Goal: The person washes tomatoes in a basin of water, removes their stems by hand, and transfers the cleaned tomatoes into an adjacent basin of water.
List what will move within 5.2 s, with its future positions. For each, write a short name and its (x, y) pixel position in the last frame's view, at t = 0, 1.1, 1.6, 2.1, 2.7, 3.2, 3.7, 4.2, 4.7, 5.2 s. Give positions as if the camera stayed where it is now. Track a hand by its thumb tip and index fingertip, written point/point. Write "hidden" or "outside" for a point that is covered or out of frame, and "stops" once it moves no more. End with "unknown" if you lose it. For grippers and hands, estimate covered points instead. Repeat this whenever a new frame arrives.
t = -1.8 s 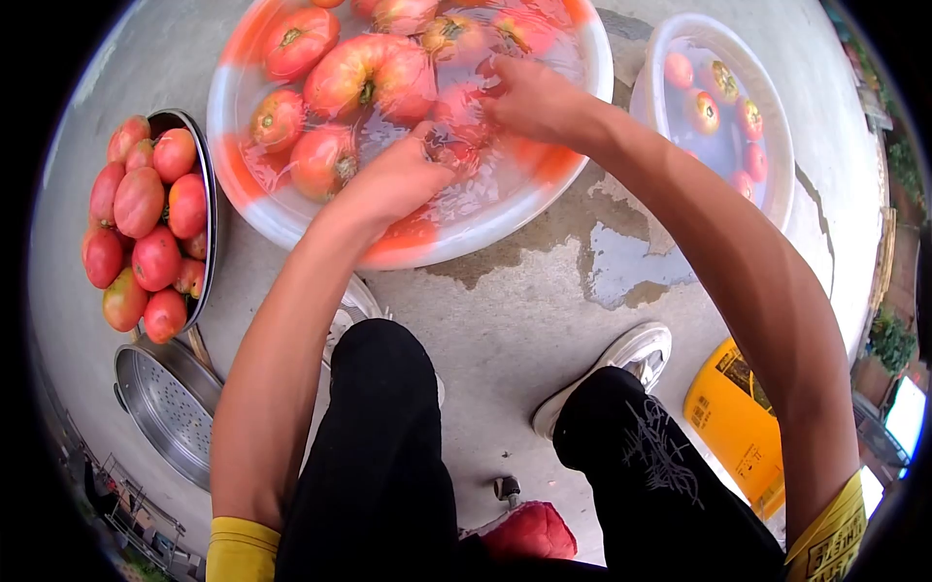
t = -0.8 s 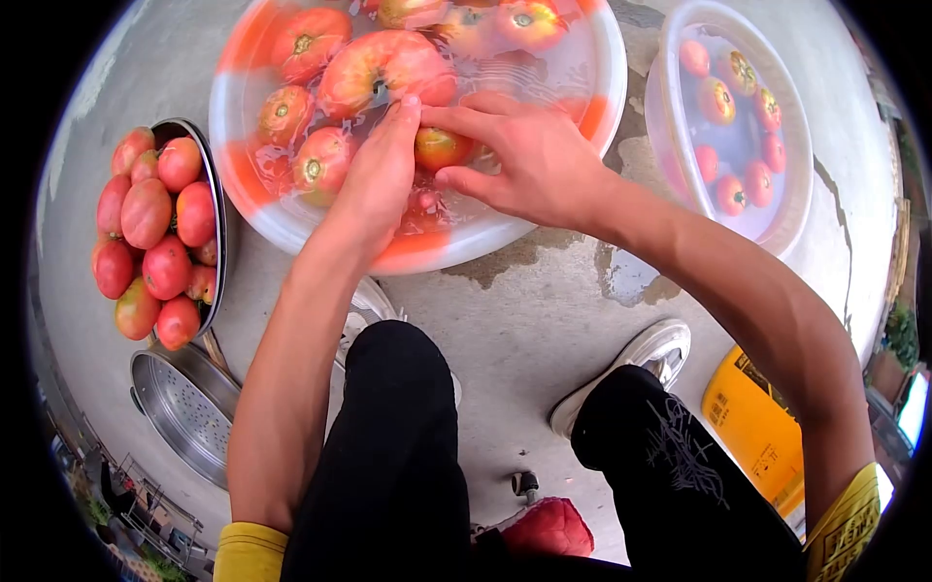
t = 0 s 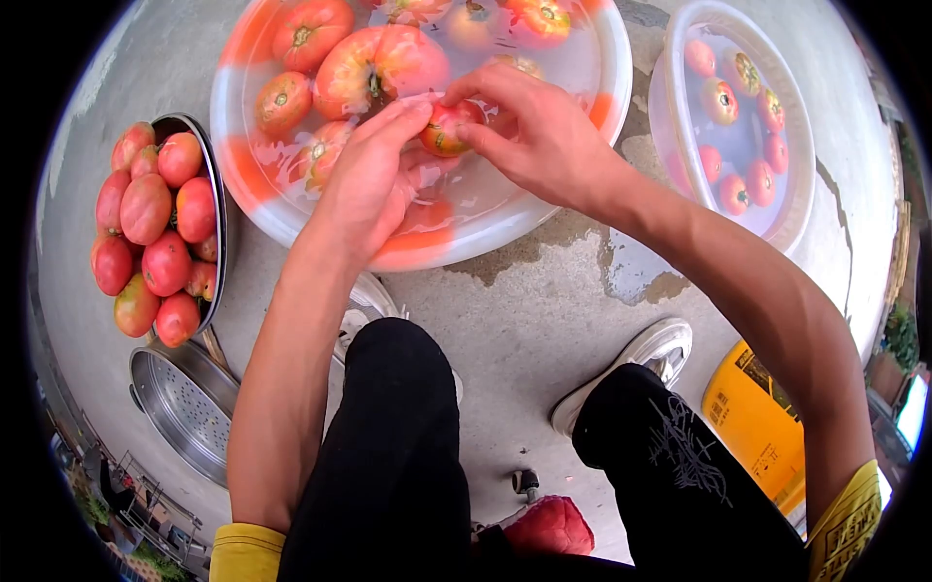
small red-yellow tomato: (449, 128) (466, 144) (509, 100) (741, 105) hidden hidden hidden hidden hidden hidden
medium orange-red tomato: hidden (521, 72) (521, 72) (521, 72) (516, 108) (470, 124) (466, 129) (466, 124) (468, 142) (470, 144)
left hand: (423, 107)/(445, 97) (446, 126)/(467, 137) (454, 126)/(456, 119) (526, 130)/(522, 64) (521, 131)/(511, 78) (441, 105)/(467, 114) (427, 95)/(467, 105) (477, 112)/(473, 104) (425, 96)/(459, 139) (429, 96)/(460, 136)
right hand: (459, 129)/(454, 99) (466, 164)/(486, 141) (497, 123)/(512, 93) (730, 95)/(733, 102) (623, 57)/(616, 56) (471, 147)/(459, 83) (451, 126)/(472, 118) (487, 124)/(454, 97) (446, 120)/(442, 118) (454, 127)/(445, 119)

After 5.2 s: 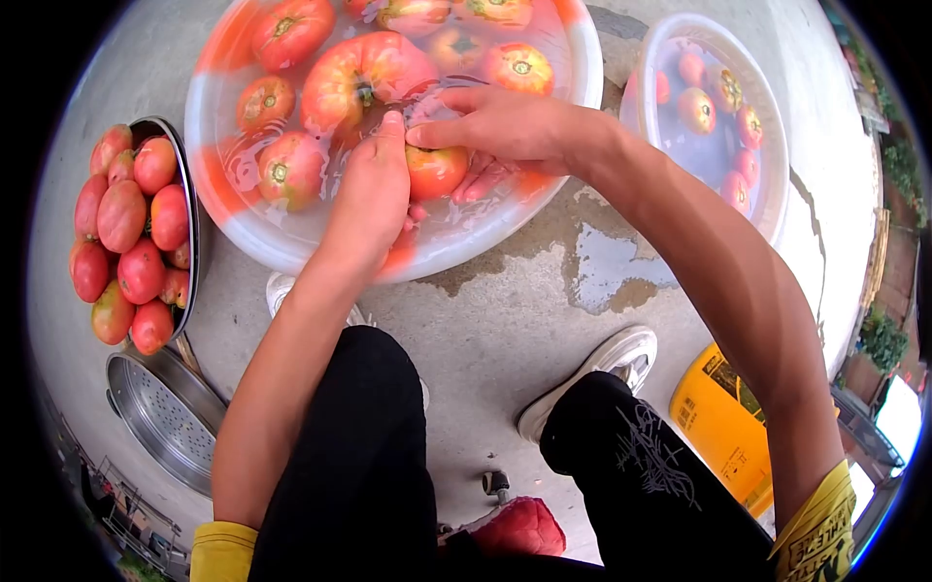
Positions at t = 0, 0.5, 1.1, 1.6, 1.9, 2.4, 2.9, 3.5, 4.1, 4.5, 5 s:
medium orange-red tomato: (434, 160) (425, 150) (417, 146) (429, 143) (438, 139) (473, 97) (727, 152) (716, 161) stops
tiny bright red tomato: hidden hidden hidden hidden (336, 140) (408, 149) (467, 152) (474, 144) (461, 150) (437, 159) (446, 160)
left hand: (396, 111)/(426, 150) (400, 112)/(426, 129) (386, 133)/(411, 146) (329, 128)/(353, 127) (309, 119)/(323, 114) (392, 130)/(409, 136) (445, 147)/(462, 126) (447, 149)/(461, 122) (442, 144)/(461, 127) (422, 137)/(442, 152) (425, 138)/(451, 155)
right hand: (419, 144)/(412, 133) (431, 151)/(403, 117) (398, 168)/(414, 125) (412, 175)/(443, 124) (407, 153)/(438, 113) (437, 129)/(469, 81) (713, 140)/(726, 122) (501, 155)/(513, 140) (474, 153)/(476, 135) (447, 184)/(441, 140) (441, 182)/(464, 155)

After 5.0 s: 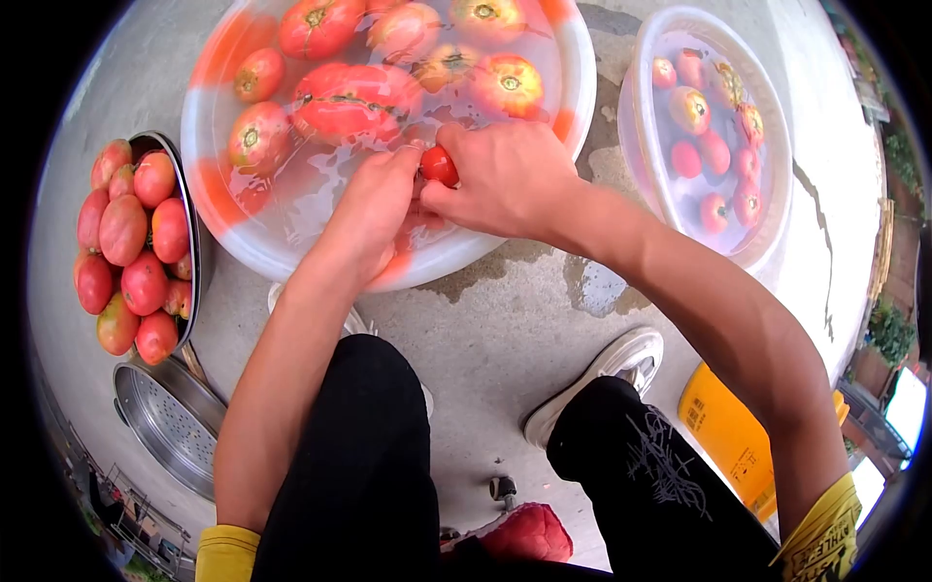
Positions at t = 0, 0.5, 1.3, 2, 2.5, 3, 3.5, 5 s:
tiny bright red tomato: (440, 166) (453, 172) (568, 176) (675, 192) stops
large round pink-red tomato: (261, 140) (261, 140) (325, 163) (426, 167) (404, 155) (406, 162) (411, 175) (409, 162)
left hand: (418, 144)/(445, 160) (315, 141)/(313, 133) (339, 170)/(305, 154) (377, 127)/(416, 155) (391, 117)/(427, 134) (374, 107)/(410, 124) (379, 123)/(411, 145) (378, 114)/(414, 103)
right hand: (435, 188)/(459, 159) (449, 186)/(463, 163) (677, 117)/(670, 112) (430, 195)/(437, 134) (394, 203)/(464, 143) (409, 144)/(412, 122) (404, 146)/(421, 133) (395, 105)/(396, 108)

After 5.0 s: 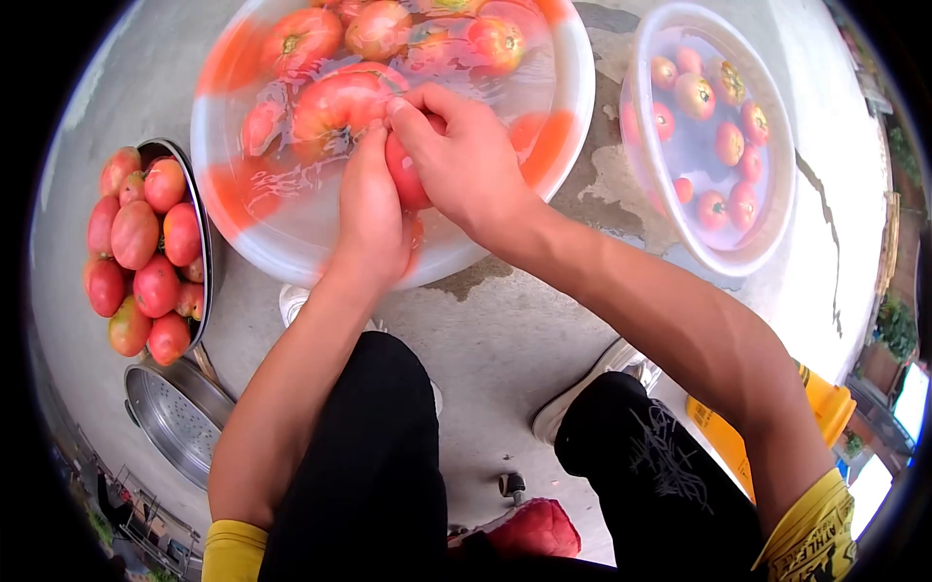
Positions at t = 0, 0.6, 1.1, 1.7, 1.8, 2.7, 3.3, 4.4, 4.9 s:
large round pink-red tomato: (414, 166) (421, 163) (418, 155) (434, 150) (433, 154) (423, 147) (407, 169) (703, 77) (728, 180)
red tomato with yellowish top: (433, 51) (433, 51) (433, 51) (433, 51) (433, 51) (433, 51) (433, 51) (433, 51) (495, 79)
left hand: (383, 119)/(418, 107) (383, 116)/(426, 125) (371, 113)/(423, 114) (377, 114)/(437, 133) (378, 115)/(438, 135) (391, 121)/(438, 130) (362, 141)/(397, 126) (394, 67)/(394, 47) (451, 101)/(441, 60)
right hand: (399, 110)/(400, 112) (392, 180)/(400, 112) (410, 150)/(409, 116) (411, 145)/(397, 117) (414, 156)/(398, 117) (412, 141)/(412, 114) (402, 137)/(411, 100) (714, 125)/(730, 89) (720, 191)/(737, 181)

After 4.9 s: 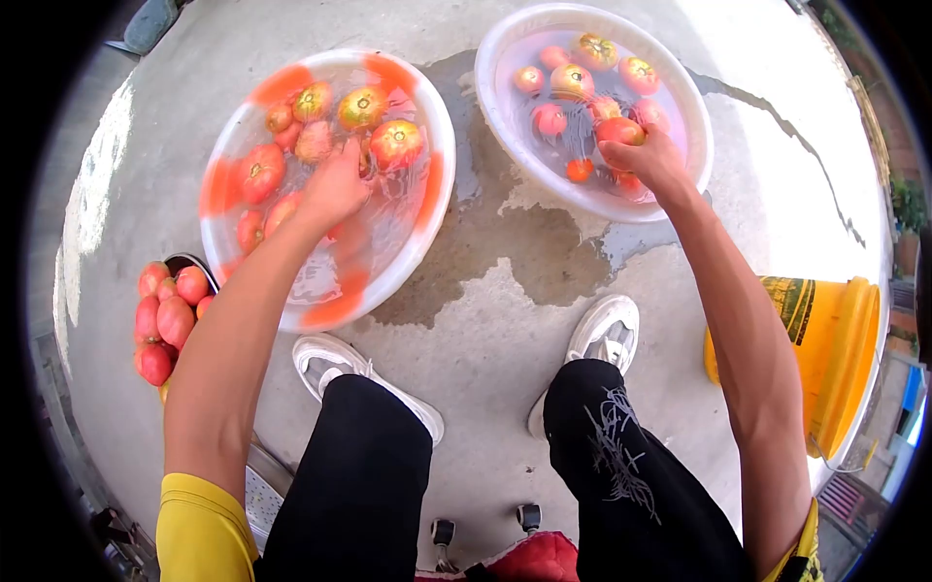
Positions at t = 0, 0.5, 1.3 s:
large round pink-red tomato: (620, 138) (584, 135) (584, 135)
red tomato with yellowish top: (358, 159) (343, 193) (339, 242)
left hand: (370, 178)/(355, 152) (365, 208)/(341, 168) (349, 209)/(376, 215)
right hand: (607, 150)/(632, 135) (392, 182)/(394, 170) (344, 206)/(361, 210)

